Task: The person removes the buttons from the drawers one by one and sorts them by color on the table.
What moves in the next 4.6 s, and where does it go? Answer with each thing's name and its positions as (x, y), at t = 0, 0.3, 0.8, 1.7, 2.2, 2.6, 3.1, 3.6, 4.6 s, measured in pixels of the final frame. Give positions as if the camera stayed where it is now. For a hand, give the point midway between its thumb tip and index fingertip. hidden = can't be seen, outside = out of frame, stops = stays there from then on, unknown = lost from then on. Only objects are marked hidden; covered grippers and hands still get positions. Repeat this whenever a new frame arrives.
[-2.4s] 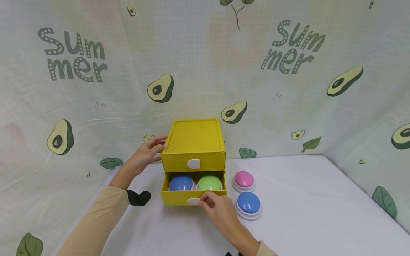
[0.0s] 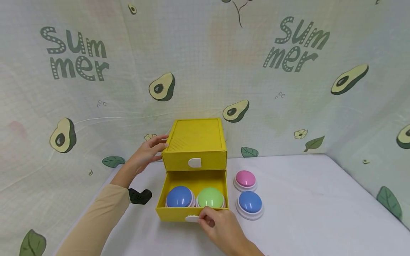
right hand: (199, 225) (199, 225) (198, 212) (179, 185) (179, 196) (180, 200) (179, 201) (179, 200) (181, 191)

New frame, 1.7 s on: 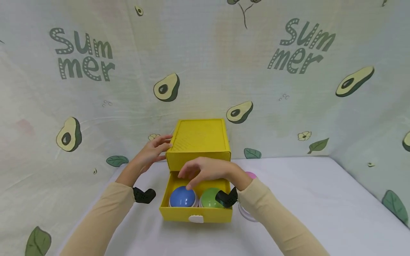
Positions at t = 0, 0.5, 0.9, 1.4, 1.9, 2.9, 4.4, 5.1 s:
blue button with white base: (183, 198) (183, 198) (183, 197) (183, 198) (181, 196) (186, 190) (256, 191) (277, 198)
right hand: (183, 185) (182, 196) (183, 200) (182, 201) (183, 200) (185, 191) (259, 192) (281, 198)

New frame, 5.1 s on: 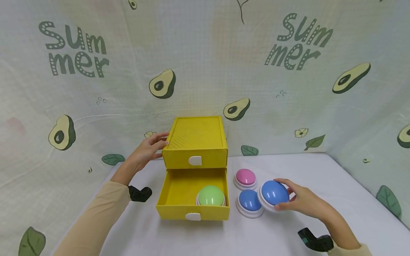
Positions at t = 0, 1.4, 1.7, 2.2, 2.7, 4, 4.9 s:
blue button with white base: (274, 195) (281, 200) (281, 201) (281, 201) (281, 201) (285, 200) (285, 200)
right hand: (278, 195) (284, 202) (284, 202) (285, 202) (285, 203) (268, 184) (217, 186)

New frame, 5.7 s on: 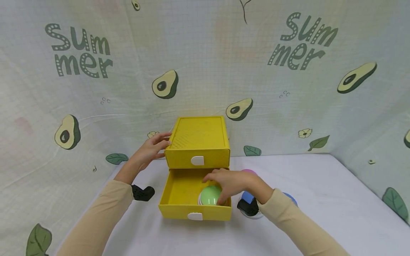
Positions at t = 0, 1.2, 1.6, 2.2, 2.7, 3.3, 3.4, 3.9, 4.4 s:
green button with white base: (211, 196) (209, 195) (207, 190) (220, 184) (243, 190) (259, 214) (260, 218) (257, 230) (259, 233)
right hand: (211, 197) (210, 199) (208, 193) (221, 186) (244, 190) (261, 215) (262, 218) (258, 232) (259, 236)

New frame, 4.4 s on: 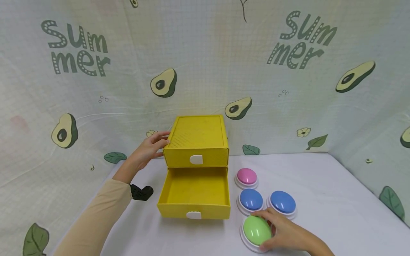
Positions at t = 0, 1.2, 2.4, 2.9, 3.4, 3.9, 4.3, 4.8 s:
right hand: (257, 235) (257, 236) (258, 228) (249, 211) (212, 224) (197, 223) (198, 218) (198, 209)

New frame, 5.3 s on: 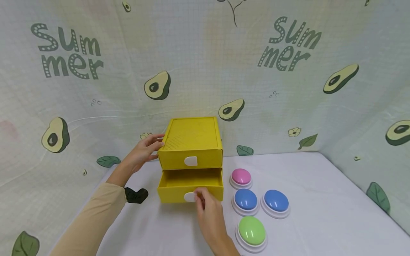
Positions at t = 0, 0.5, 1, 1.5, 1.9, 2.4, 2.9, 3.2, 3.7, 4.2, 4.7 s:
yellow drawer with white tab: (190, 191) (191, 184) (193, 179) stops
right hand: (195, 198) (195, 189) (197, 182) (197, 180) (197, 179) (201, 183) (202, 191) (201, 193) stops

